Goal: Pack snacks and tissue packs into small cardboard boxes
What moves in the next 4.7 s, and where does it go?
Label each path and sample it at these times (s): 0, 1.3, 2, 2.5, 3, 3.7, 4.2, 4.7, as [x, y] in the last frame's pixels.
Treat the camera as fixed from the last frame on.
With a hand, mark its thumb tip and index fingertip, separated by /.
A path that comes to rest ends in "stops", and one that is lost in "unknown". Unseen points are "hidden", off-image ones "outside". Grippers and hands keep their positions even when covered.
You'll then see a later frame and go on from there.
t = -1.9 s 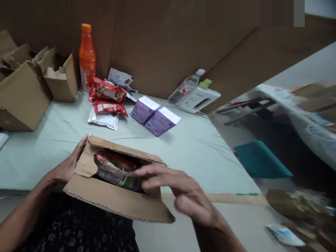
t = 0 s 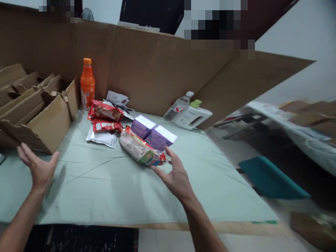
taped cardboard box: [45, 125] [45, 125] [45, 125] [47, 126] [51, 136] [100, 179] [101, 179] [92, 193]
large colorful snack bag: [142, 148] [138, 146] [138, 146] [138, 146] [138, 146] [136, 142] [130, 149] hidden
left hand: [60, 150]/[25, 139] [82, 185]/[82, 172] [77, 181]/[76, 169] [41, 141]/[21, 129] [19, 154]/[16, 157] [44, 194]/[37, 203] [45, 203]/[54, 208] [47, 203]/[57, 204]
right hand: [152, 164]/[162, 147] [147, 178]/[149, 170] [146, 179]/[149, 170] [147, 180]/[150, 173] [146, 180]/[148, 174] [152, 149]/[153, 147] [140, 155]/[145, 154] unknown

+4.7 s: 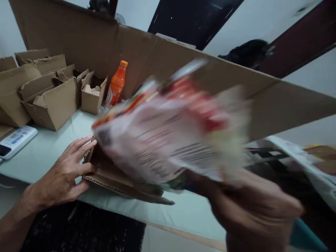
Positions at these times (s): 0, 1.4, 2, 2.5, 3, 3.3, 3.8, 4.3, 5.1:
taped cardboard box: [113, 178] [121, 164] [121, 163] [117, 160] [123, 168] [218, 191] [229, 149] [229, 153] [229, 153]
left hand: [85, 173]/[92, 176] [95, 164]/[102, 142] [95, 160]/[103, 146] [94, 157]/[105, 152] [100, 159]/[108, 145] [119, 163]/[123, 155] [115, 164]/[120, 155] [120, 167]/[122, 156] [104, 91]/[101, 86]

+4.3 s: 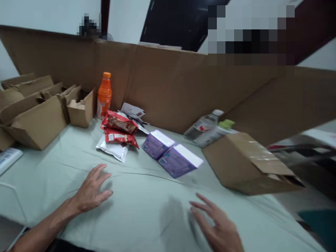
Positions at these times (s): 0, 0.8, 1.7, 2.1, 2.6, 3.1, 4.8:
small taped cardboard box: [81, 107] [86, 110] [113, 204] [94, 201] [96, 196] [110, 190] [103, 192]
left hand: [108, 190]/[110, 176] [91, 106]/[88, 102] [56, 211]/[61, 227] [45, 207]/[58, 195] [50, 211]/[65, 215] [52, 202]/[62, 196] [61, 197]/[71, 196]

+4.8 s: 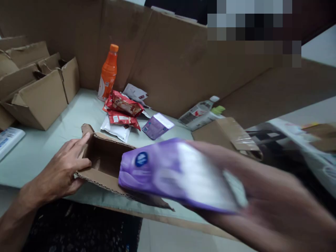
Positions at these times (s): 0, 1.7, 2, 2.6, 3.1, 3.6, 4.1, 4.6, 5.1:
small taped cardboard box: [110, 167] [122, 164] [123, 164] [122, 162] [124, 162] [135, 157] [127, 154] [122, 156] [123, 157]
purple tissue pack: hidden [189, 170] [151, 159] [131, 158] [135, 159] [135, 159] [135, 159] hidden hidden
left hand: [78, 171]/[88, 170] [86, 175]/[94, 171] [90, 173]/[94, 172] [90, 174]/[92, 172] [87, 166]/[95, 146] [87, 168]/[93, 165] [89, 166]/[94, 166] [97, 158]/[103, 139] [96, 156]/[100, 138]

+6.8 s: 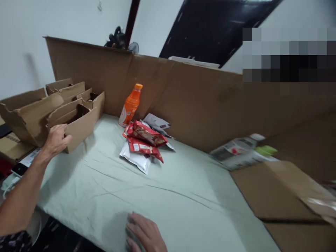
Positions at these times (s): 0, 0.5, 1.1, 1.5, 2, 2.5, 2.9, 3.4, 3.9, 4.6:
cardboard box with torn flaps: [72, 125] [155, 212] [158, 218] [159, 209] [156, 207] [168, 231] [167, 224] [170, 216] [172, 209] [164, 224]
red snack packet: [147, 134] [147, 134] [147, 134] [147, 134] [202, 110] [143, 210] [137, 214] stops
white snack pouch: [168, 143] [168, 143] [168, 143] [168, 143] [168, 143] [168, 143] [168, 143] [164, 133] [209, 177] outside
left hand: [69, 134]/[71, 131] [98, 216]/[112, 221] [99, 205]/[96, 214] [103, 200]/[108, 215] [105, 199]/[112, 212] [112, 206]/[108, 215] [114, 207]/[119, 218] unknown
right hand: [134, 235]/[126, 224] outside/[199, 216] outside [170, 143]/[171, 133] [203, 136]/[200, 133] [178, 221]/[176, 232] [171, 210]/[156, 205] [166, 141]/[168, 125] [212, 177]/[214, 180] outside

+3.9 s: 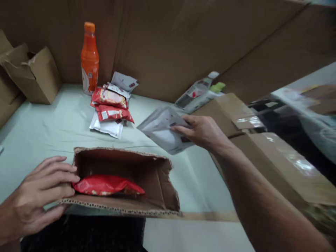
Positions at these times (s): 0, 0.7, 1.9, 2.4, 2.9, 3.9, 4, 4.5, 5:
cardboard box with torn flaps: [122, 182] [117, 188] hidden [120, 179] [116, 186] [114, 186] [114, 186] [117, 191] [110, 204]
white snack pouch: [167, 130] hidden [108, 195] stops
white snack pouch: [119, 91] [119, 91] [115, 92] [148, 63] [122, 177] [110, 177] stops
right hand: [169, 129]/[171, 131] [250, 197]/[237, 195] [124, 98]/[120, 93] [149, 83]/[140, 82] [142, 192]/[131, 186] [153, 194]/[137, 181] [157, 184]/[144, 173] [157, 207]/[148, 183] outside/[131, 246]

